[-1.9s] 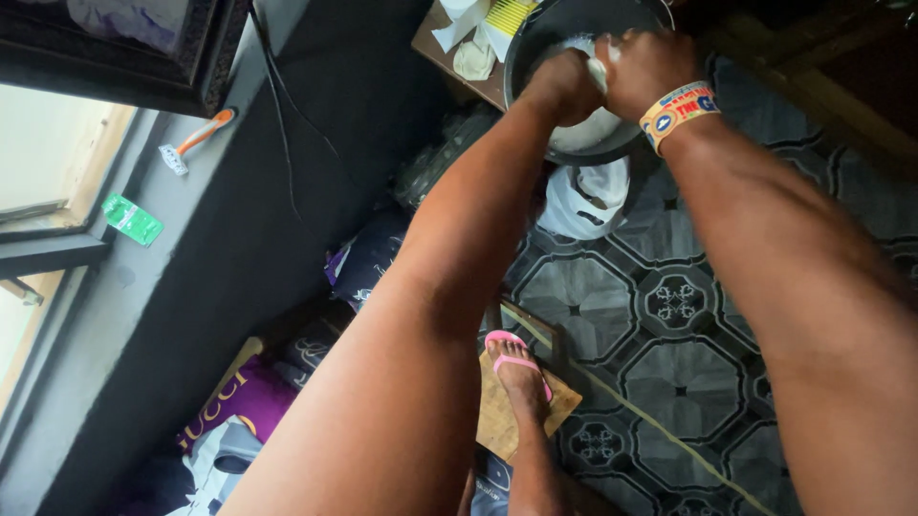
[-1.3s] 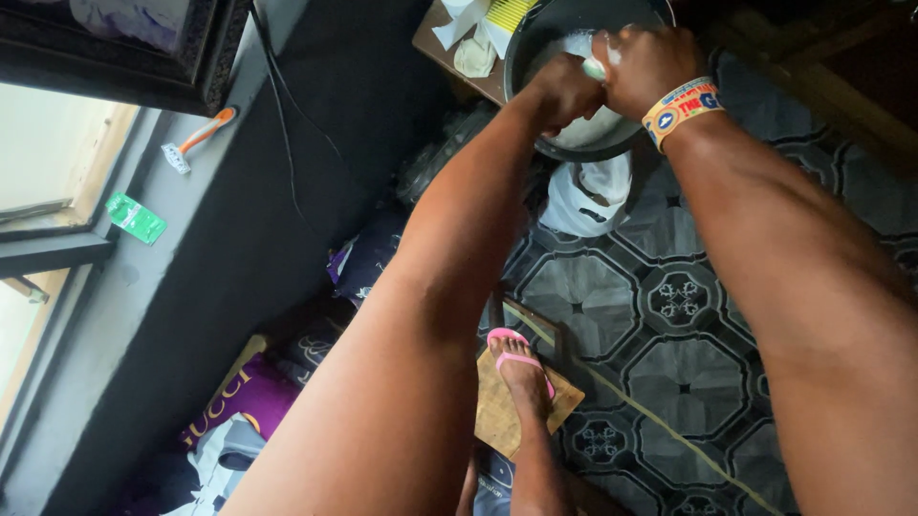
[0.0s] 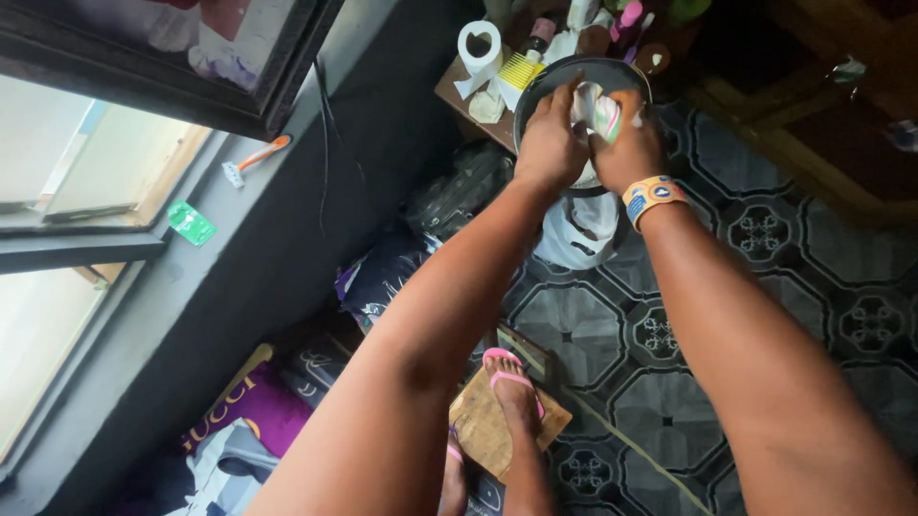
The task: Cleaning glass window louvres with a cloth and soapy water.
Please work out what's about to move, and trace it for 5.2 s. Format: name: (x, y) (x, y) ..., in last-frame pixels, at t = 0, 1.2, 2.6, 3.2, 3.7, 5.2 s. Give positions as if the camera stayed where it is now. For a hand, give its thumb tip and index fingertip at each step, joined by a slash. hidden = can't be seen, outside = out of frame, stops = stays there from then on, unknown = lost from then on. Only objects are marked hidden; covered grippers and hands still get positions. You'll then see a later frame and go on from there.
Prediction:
white striped cloth with pink trim: (597, 112) outside outside outside outside outside
left hand: (580, 129)/(577, 69) outside outside outside outside outside
right hand: (596, 134)/(615, 94) outside unknown

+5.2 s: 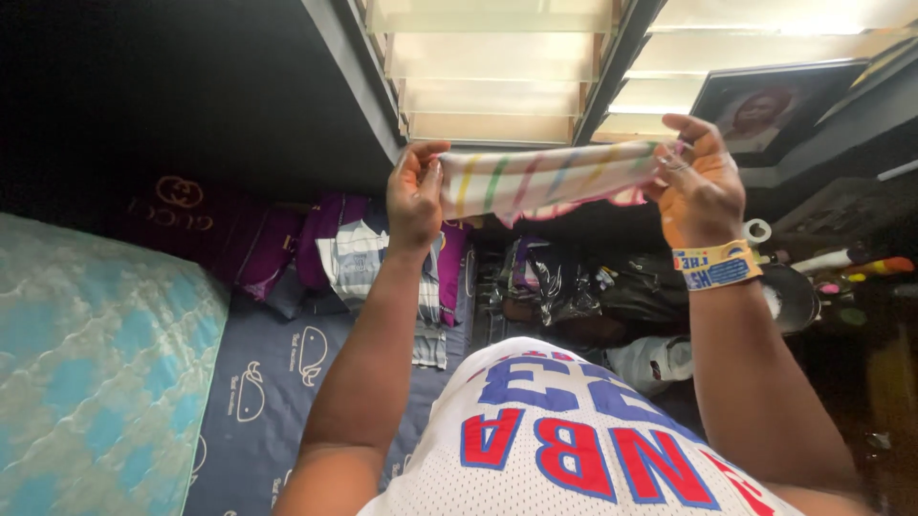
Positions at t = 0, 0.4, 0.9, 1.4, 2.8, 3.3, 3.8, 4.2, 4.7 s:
white striped cloth with pink trim: (552, 181) (560, 190) (539, 192) (540, 186) (579, 192) (562, 238) (566, 207) (565, 209) (572, 191)
left hand: (436, 162)/(445, 147) (454, 173)/(447, 132) (447, 163)/(436, 135) (441, 168)/(435, 129) (452, 138)/(459, 130) (472, 200)/(477, 201) (480, 188)/(461, 137) (470, 186)/(478, 156) (466, 161)/(469, 135)
right hand: (664, 146)/(671, 118) (657, 147)/(668, 99) (630, 173)/(637, 133) (665, 152)/(662, 111) (712, 120)/(690, 140) (675, 206)/(671, 214) (679, 203)/(688, 167) (658, 205)/(670, 182) (695, 171)/(726, 168)

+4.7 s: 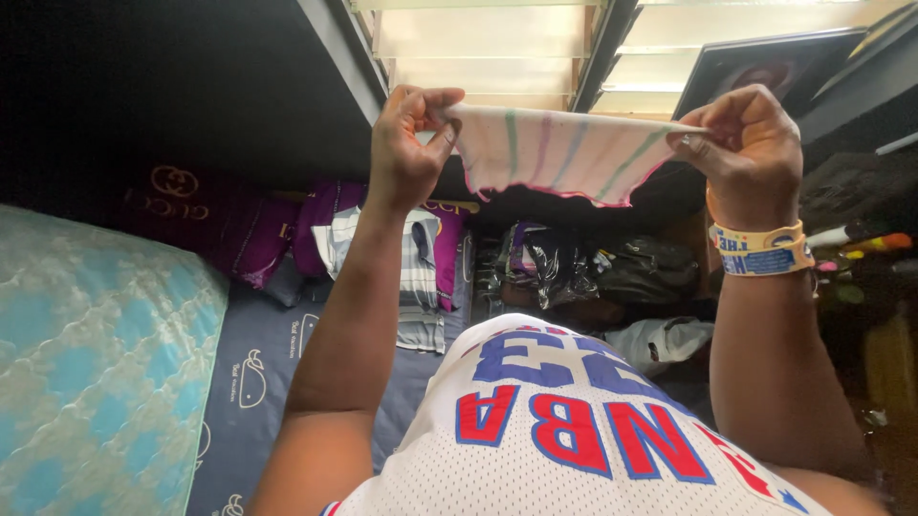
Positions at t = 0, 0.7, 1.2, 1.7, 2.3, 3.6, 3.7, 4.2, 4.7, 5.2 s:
white striped cloth with pink trim: (559, 152) (596, 149) (561, 212) (557, 194) (558, 215) (482, 195) (491, 188) (482, 187) (555, 15) outside
left hand: (455, 123)/(457, 96) (479, 114)/(479, 109) (547, 173)/(544, 165) (561, 178)/(560, 169) (560, 187)/(568, 184) (450, 182)/(469, 168) (461, 182)/(474, 167) (460, 174)/(480, 173) (424, 47)/(414, 33) outside
right hand: (679, 129)/(710, 125) (718, 83)/(723, 86) (564, 169)/(564, 162) (570, 186)/(570, 159) (579, 205)/(581, 187) (497, 175)/(481, 175) (511, 167)/(500, 164) (492, 175)/(487, 167) (567, 9)/outside outside

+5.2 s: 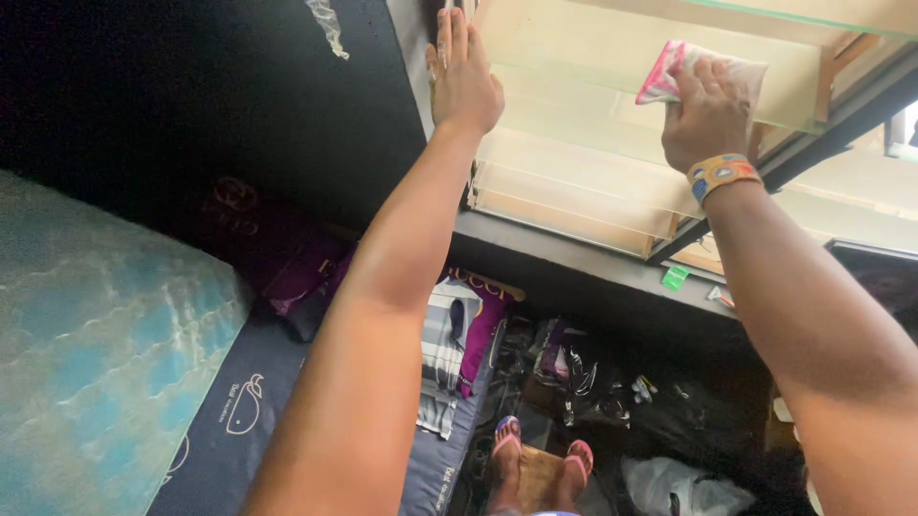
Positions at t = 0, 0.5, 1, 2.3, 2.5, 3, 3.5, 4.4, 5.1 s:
white striped cloth with pink trim: (700, 76) (649, 33) (573, 10) outside (533, 2) (531, 8) (504, 45) (629, 55) (507, 16)
left hand: (489, 72)/(466, 17) (481, 74)/(476, 21) (489, 75)/(480, 24) (485, 75)/(478, 60) (483, 71)/(480, 40) (484, 65)/(468, 11) (467, 61)/(442, 17) (453, 78)/(450, 29) (459, 77)/(442, 1)
right hand: (672, 98)/(674, 67) (583, 47)/(605, 19) (539, 18)/outside outside/(509, 4) (500, 5)/outside (494, 26)/(491, 7) (476, 82)/(459, 61) (591, 61)/(608, 23) (474, 28)/outside

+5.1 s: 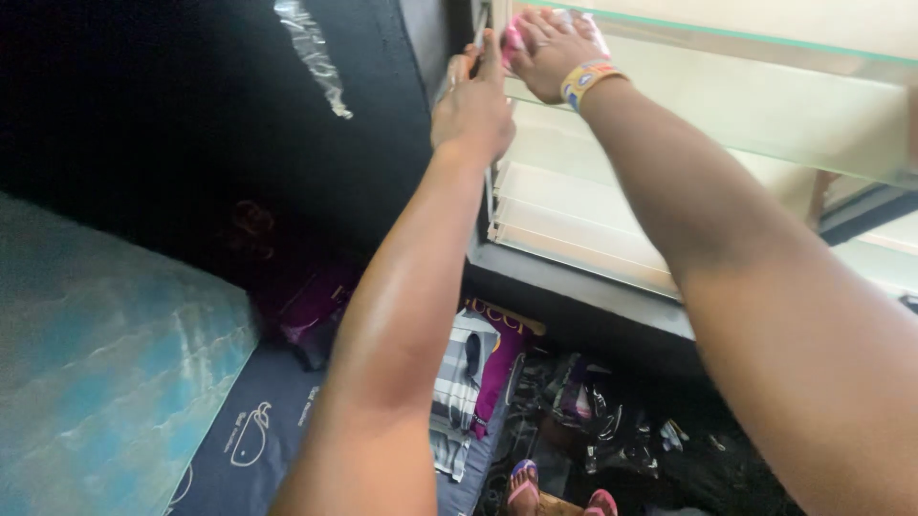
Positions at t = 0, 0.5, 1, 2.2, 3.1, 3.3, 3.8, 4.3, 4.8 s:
white striped cloth with pink trim: (548, 39) (628, 70) (817, 118) (764, 125) (727, 159) (733, 169) (717, 163) (746, 165) (758, 164)
left hand: (497, 105)/(481, 26) (501, 112)/(466, 32) (493, 114)/(463, 35) (481, 113)/(470, 37) (487, 112)/(464, 37) (488, 116)/(465, 41) (489, 121)/(468, 44) (490, 123)/(468, 41) (497, 109)/(466, 39)
right hand: (513, 52)/(521, 16) (588, 71)/(598, 33) (778, 116)/(815, 85) (717, 115)/(758, 86) (689, 160)/(707, 125) (697, 175)/(703, 142) (686, 164)/(702, 133) (719, 155)/(738, 132) (726, 158)/(749, 129)

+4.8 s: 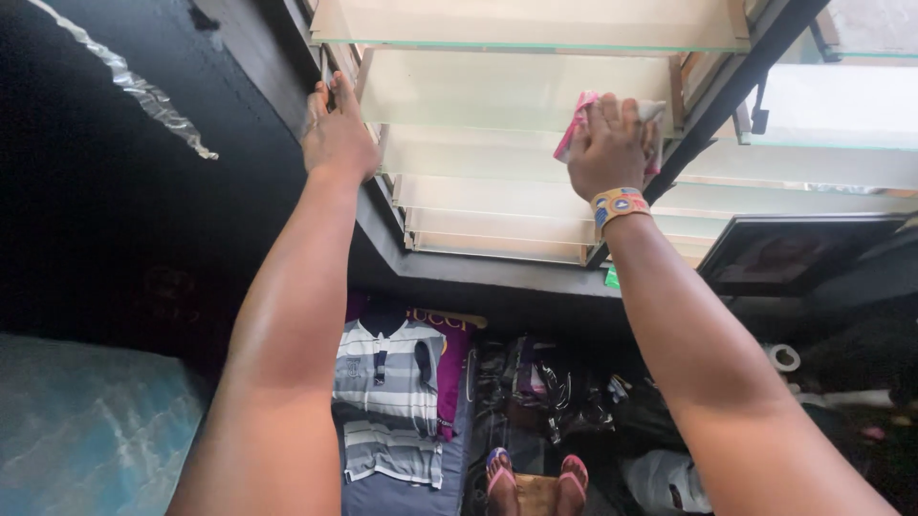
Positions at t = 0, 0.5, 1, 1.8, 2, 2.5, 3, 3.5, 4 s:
white striped cloth with pink trim: (611, 129) (643, 91) (519, 68) (509, 67) (469, 89) (497, 61) (392, 53) (413, 104) (423, 107)
left hand: (379, 130)/(333, 74) (369, 141)/(335, 78) (361, 136)/(331, 71) (361, 130)/(333, 66) (362, 131)/(332, 67) (357, 129)/(330, 67) (359, 133)/(325, 61) stops
right hand: (585, 130)/(596, 101) (609, 80)/(628, 67) (475, 80)/(489, 43) (463, 78)/(485, 39) (435, 113)/(432, 75) (453, 72)/(473, 34) (355, 69)/(360, 41) (387, 132)/(375, 102) (399, 123)/(386, 98)

